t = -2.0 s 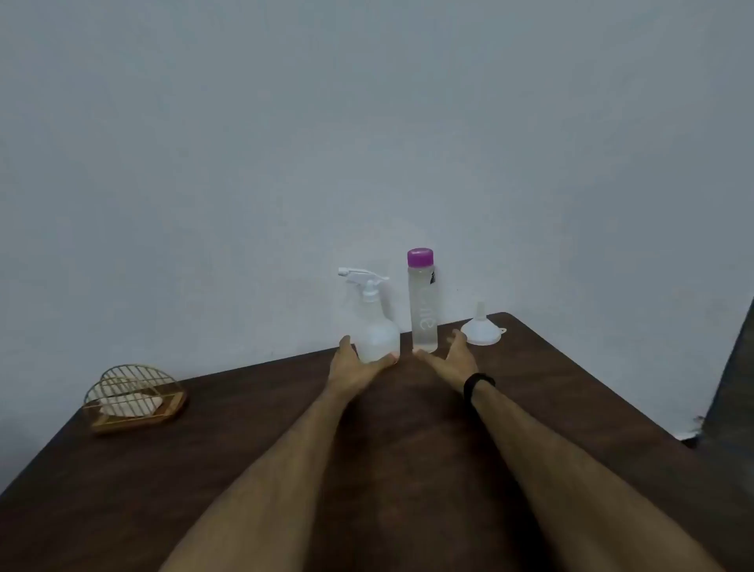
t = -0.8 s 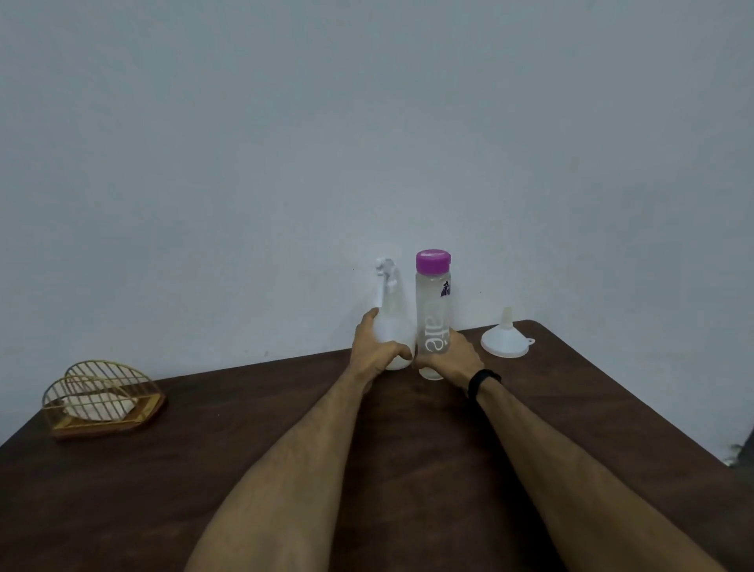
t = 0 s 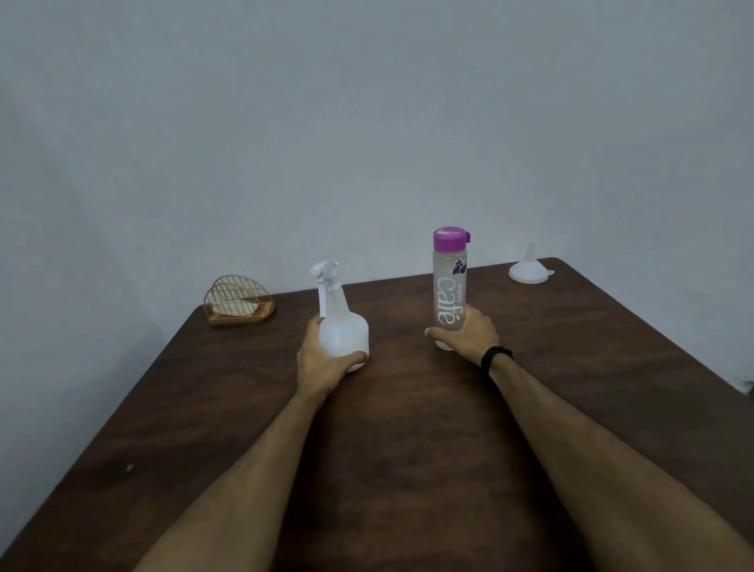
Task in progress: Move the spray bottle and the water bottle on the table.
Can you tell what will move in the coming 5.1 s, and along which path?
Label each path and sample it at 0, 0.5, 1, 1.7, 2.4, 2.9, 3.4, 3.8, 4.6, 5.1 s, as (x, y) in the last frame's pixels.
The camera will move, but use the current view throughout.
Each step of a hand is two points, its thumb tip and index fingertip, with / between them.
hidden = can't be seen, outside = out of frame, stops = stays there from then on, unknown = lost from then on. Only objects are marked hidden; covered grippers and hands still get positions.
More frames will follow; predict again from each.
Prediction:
white plastic spray bottle: (343, 334) (338, 343) (338, 343) (338, 343) (338, 343) (338, 343) (338, 343) (338, 343) (352, 343) (359, 343)
white trigger spray nozzle with tube: (326, 275) (324, 279) (324, 279) (324, 279) (324, 279) (324, 279) (324, 279) (324, 279) (335, 281) (343, 273)
clear water bottle with cafe print: (449, 296) (437, 320) stops
purple bottle cap: (450, 238) (437, 256) stops
white plastic funnel: (530, 269) (530, 269) (530, 269) (530, 269) (522, 278) (522, 328) (525, 352) (534, 356) stops
left hand: (365, 355)/(327, 317) (363, 398)/(280, 363) (501, 422)/(444, 378) (531, 342)/(495, 314) (531, 342)/(495, 314) (515, 379)/(493, 349) (430, 406)/(426, 388) (315, 339)/(299, 338) (339, 294)/(345, 287) (361, 291)/(338, 292)
right hand: (426, 332)/(442, 314) (437, 316)/(437, 320) (506, 350)/(523, 329) (518, 300)/(560, 266) (507, 285)/(525, 274) (503, 337)/(523, 320) (500, 350)/(531, 335) (350, 383)/(369, 349) (327, 370)/(351, 316) (329, 371)/(353, 317)

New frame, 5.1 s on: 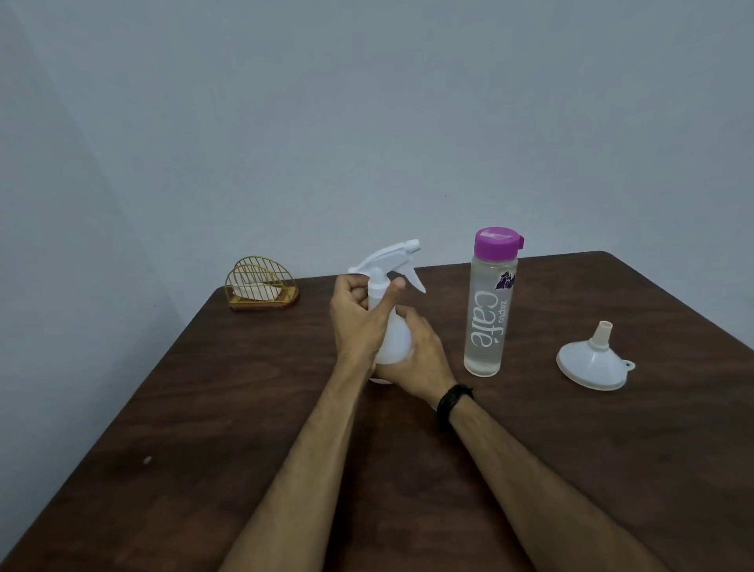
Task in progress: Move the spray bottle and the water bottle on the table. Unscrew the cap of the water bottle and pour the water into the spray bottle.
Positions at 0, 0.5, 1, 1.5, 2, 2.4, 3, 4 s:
white plastic spray bottle: (394, 337) (391, 336) (393, 336) (384, 334) (386, 341) (391, 352) (390, 355) (405, 363)
white trigger spray nozzle with tube: (386, 258) (385, 260) (384, 257) (268, 116) outside (261, 304) (278, 377) (258, 394)
left hand: (404, 280)/(376, 280) (392, 288)/(381, 277) (392, 281)/(384, 280) (308, 154)/(316, 165) (115, 150)/(143, 167) (291, 312)/(283, 321) (304, 374)/(261, 364) (551, 241)/(522, 174)
right hand: (363, 367)/(389, 309) (361, 365)/(387, 309) (362, 365)/(389, 309) (362, 367)/(392, 307) (365, 377)/(394, 316) (373, 391)/(405, 323) (372, 392)/(406, 325) (461, 355)/(512, 307)

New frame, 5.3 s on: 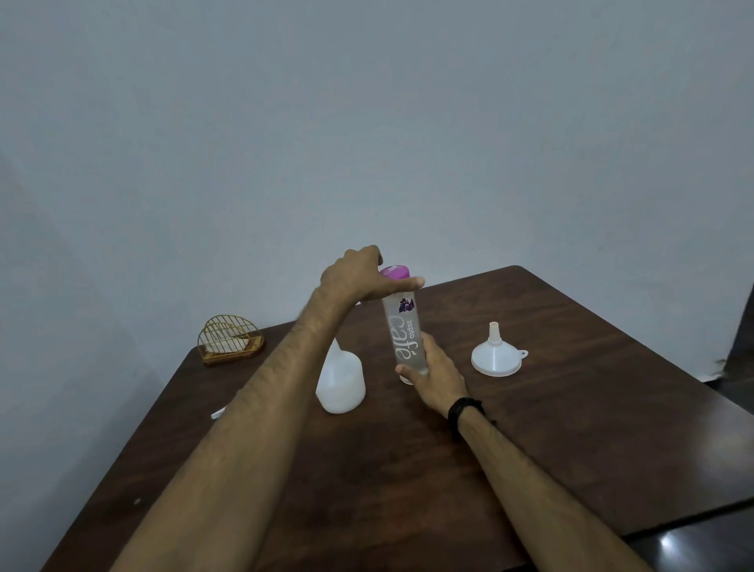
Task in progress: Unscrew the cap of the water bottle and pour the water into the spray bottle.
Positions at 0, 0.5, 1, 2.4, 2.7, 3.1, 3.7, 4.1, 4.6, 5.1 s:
purple bottle cap: (396, 274) (396, 275) (396, 276) (285, 359) (261, 433) (257, 440) (251, 450) stops
white plastic funnel: (496, 355) (496, 355) (496, 355) (496, 355) (496, 355) (496, 355) (496, 355) (475, 374) (391, 412) (365, 415)
left hand: (418, 285)/(376, 263) (416, 285)/(376, 272) (413, 295)/(401, 243) (298, 359)/(280, 342) (273, 442)/(251, 418) (299, 451)/(269, 417) (367, 431)/(313, 417) (367, 432)/(313, 415) (364, 427)/(307, 401) (316, 397)/(298, 378)
right hand: (398, 365)/(413, 334) (398, 366)/(413, 333) (398, 366)/(412, 335) (391, 382)/(411, 342) (399, 388)/(416, 347) (404, 402)/(430, 373) (485, 355)/(493, 320) (470, 358)/(472, 342) (399, 399)/(406, 394) (382, 432)/(375, 395)

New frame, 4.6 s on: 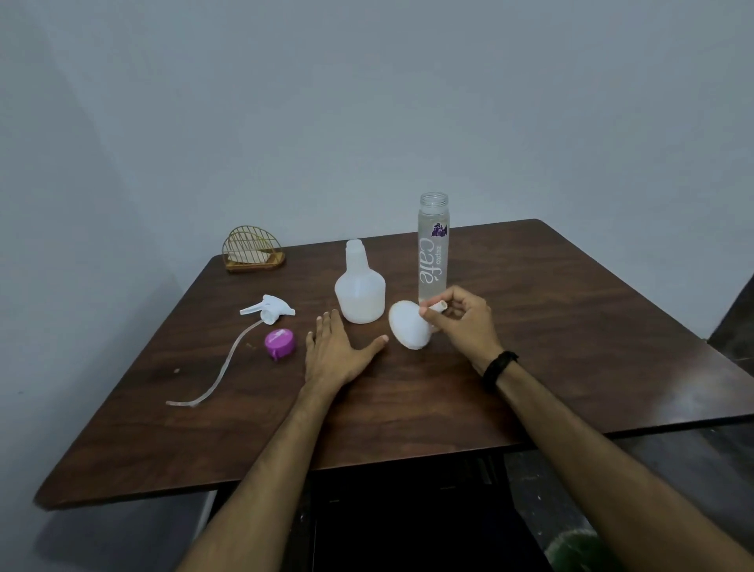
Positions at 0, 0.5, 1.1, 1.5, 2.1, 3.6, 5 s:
white plastic spray bottle: (359, 289) (359, 289) (361, 286) (361, 286) (361, 287) (376, 298) (373, 303)
clear water bottle with cafe print: (434, 252) (434, 252) (434, 252) (434, 252) (434, 252) (431, 258) (448, 225)
white plastic funnel: (412, 323) (386, 325) (367, 205) (365, 203) (354, 226) (360, 234) (367, 233)
left hand: (386, 334)/(332, 308) (344, 303)/(326, 287) (379, 282)/(354, 269) (379, 283)/(354, 269) (379, 284)/(356, 270) (383, 249)/(380, 252) (394, 241)/(356, 213)
right hand: (422, 312)/(429, 309) (402, 339)/(398, 309) (354, 233)/(365, 225) (348, 229)/(358, 226) (344, 247)/(357, 236) (410, 262)/(430, 246) (442, 240)/(438, 207)

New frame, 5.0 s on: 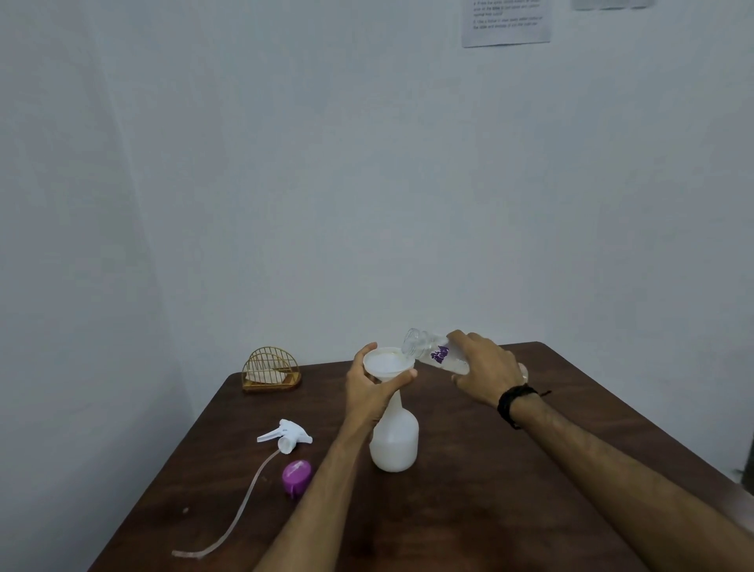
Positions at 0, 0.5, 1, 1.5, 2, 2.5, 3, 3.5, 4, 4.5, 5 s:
clear water bottle with cafe print: (462, 357) (465, 349) (463, 342) (465, 335) (465, 329) (463, 330) (463, 331) (465, 331) (466, 331) (463, 327) (462, 319)
right hand: (458, 371)/(452, 340) (465, 362)/(451, 329) (468, 352)/(449, 321) (473, 344)/(449, 317) (474, 337)/(449, 310) (472, 338)/(447, 313) (473, 339)/(447, 313) (475, 339)/(449, 314) (476, 339)/(448, 316) (477, 334)/(446, 313) (473, 328)/(444, 310)

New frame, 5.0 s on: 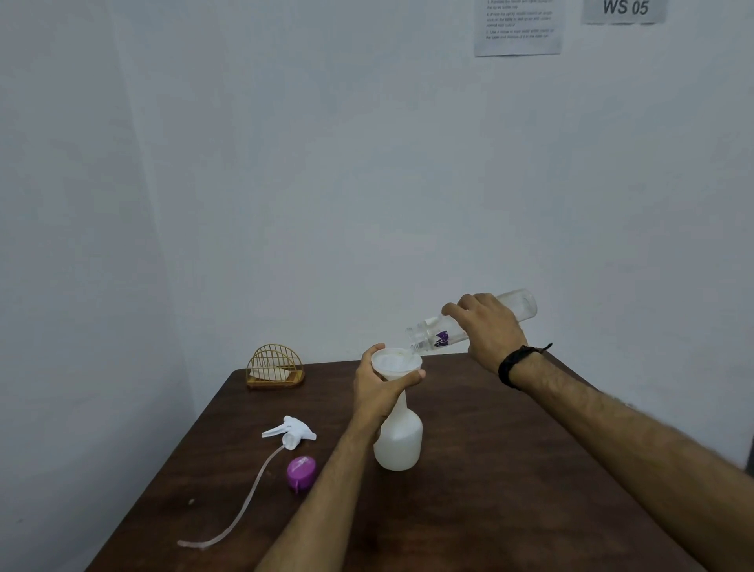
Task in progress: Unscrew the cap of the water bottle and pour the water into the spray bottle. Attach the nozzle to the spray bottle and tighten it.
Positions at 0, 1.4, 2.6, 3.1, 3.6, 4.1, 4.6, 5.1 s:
clear water bottle with cafe print: (468, 322) (432, 441) (363, 434) (354, 433) stops
purple bottle cap: (302, 473) (302, 473) (333, 361) (349, 372) (336, 387) (348, 380) (357, 383) (350, 374)
left hand: (422, 372)/(383, 344) (361, 429)/(337, 396) (337, 364)/(337, 360) (366, 382)/(352, 365) (361, 378)/(333, 370) (358, 406)/(373, 386) (399, 403)/(381, 392) (361, 386)/(363, 360)
right hand: (479, 331)/(451, 313) (416, 467)/(419, 417) (341, 459)/(356, 409) (331, 454)/(347, 402) (326, 458)/(340, 408) (330, 455)/(347, 405) (331, 454)/(349, 417) (332, 455)/(346, 404)

